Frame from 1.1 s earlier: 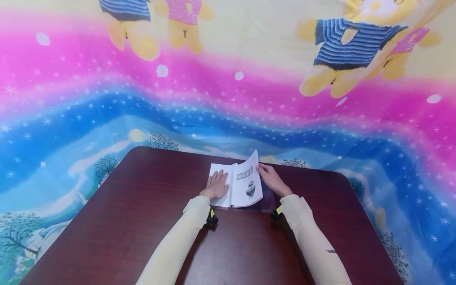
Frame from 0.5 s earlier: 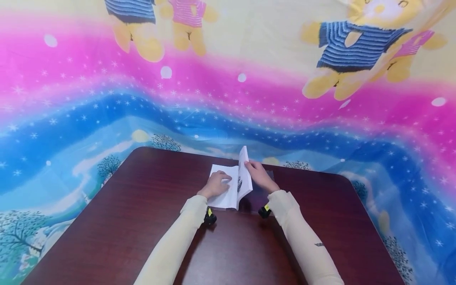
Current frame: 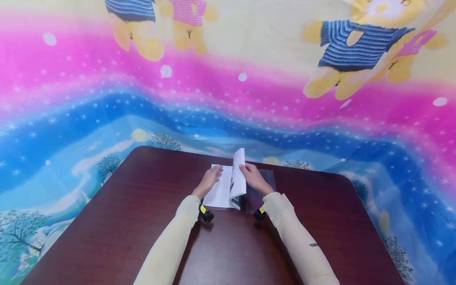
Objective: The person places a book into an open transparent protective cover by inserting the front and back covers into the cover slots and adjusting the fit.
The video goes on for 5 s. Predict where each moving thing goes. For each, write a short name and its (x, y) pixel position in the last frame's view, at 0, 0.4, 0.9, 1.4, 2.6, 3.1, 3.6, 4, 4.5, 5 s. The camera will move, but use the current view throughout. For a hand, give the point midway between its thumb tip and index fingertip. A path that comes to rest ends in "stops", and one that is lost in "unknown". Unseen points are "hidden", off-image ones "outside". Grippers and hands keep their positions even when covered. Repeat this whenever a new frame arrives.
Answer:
green paperback book: (229, 184) (229, 187) (230, 187) (231, 188) (232, 188) (234, 189) (234, 189) (233, 188) (238, 187) (241, 188)
left hand: (224, 166) (222, 164) (224, 165) (224, 166) (224, 166) (225, 165) (223, 164) (222, 166) (221, 174) (216, 179)
right hand: (240, 164) (237, 168) (238, 167) (235, 170) (233, 170) (232, 169) (232, 169) (242, 167) (257, 167) (264, 170)

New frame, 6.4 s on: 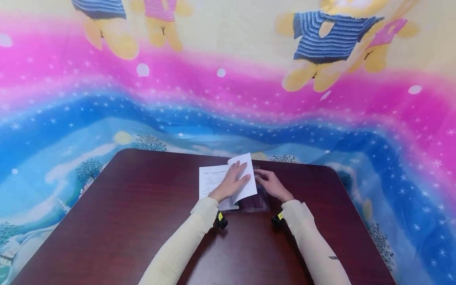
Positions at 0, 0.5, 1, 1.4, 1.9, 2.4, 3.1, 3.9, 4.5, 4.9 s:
green paperback book: (227, 186) (228, 186) (225, 187) (220, 188) (215, 190) (215, 190) (216, 190) (219, 190) stops
left hand: (250, 169) (254, 179) (248, 185) (242, 188) (239, 189) (241, 188) (244, 190) (245, 191) (241, 184) (235, 180)
right hand: (255, 174) (251, 192) (254, 192) (255, 195) (256, 198) (256, 199) unknown

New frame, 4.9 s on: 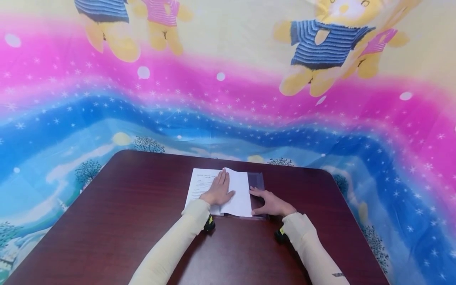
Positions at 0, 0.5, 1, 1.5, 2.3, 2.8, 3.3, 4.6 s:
left hand: (233, 182) (234, 182) (235, 181) (236, 182) (237, 183) (241, 186) (242, 187) (242, 183)

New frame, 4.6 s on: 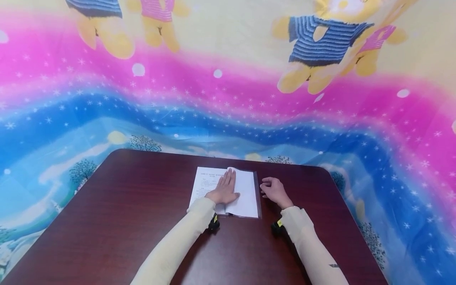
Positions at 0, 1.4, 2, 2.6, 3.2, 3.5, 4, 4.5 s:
green paperback book: (224, 192) (220, 189) (211, 190) (209, 189) (211, 191) (214, 191) (223, 193) (223, 193)
transparent plastic book cover: (226, 193) (224, 190) (212, 190) (210, 189) (211, 191) (214, 191) (224, 193) (224, 193)
left hand: (240, 182) (228, 168) (215, 166) (201, 169) (198, 186) (202, 191) (211, 196) (211, 197)
right hand: (264, 183) (245, 171) (227, 169) (218, 186) (219, 193) (223, 194) (231, 192) (243, 179)

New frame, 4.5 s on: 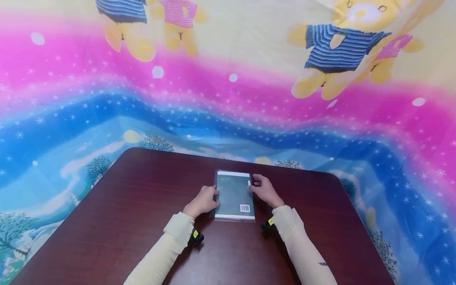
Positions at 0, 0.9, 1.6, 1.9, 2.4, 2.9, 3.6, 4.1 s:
green paperback book: (234, 194) (233, 194) (231, 194) (230, 194) (228, 187) (226, 179) (232, 181) (238, 188)
transparent plastic book cover: (234, 194) (232, 194) (230, 194) (229, 194) (228, 187) (226, 179) (232, 181) (238, 188)
left hand: (222, 197) (220, 198) (240, 191) (247, 195) (234, 182) (226, 163) (221, 170) (222, 181)
right hand: (253, 181) (249, 179) (247, 178) (246, 176) (241, 175) (240, 181) (248, 182) (252, 188)

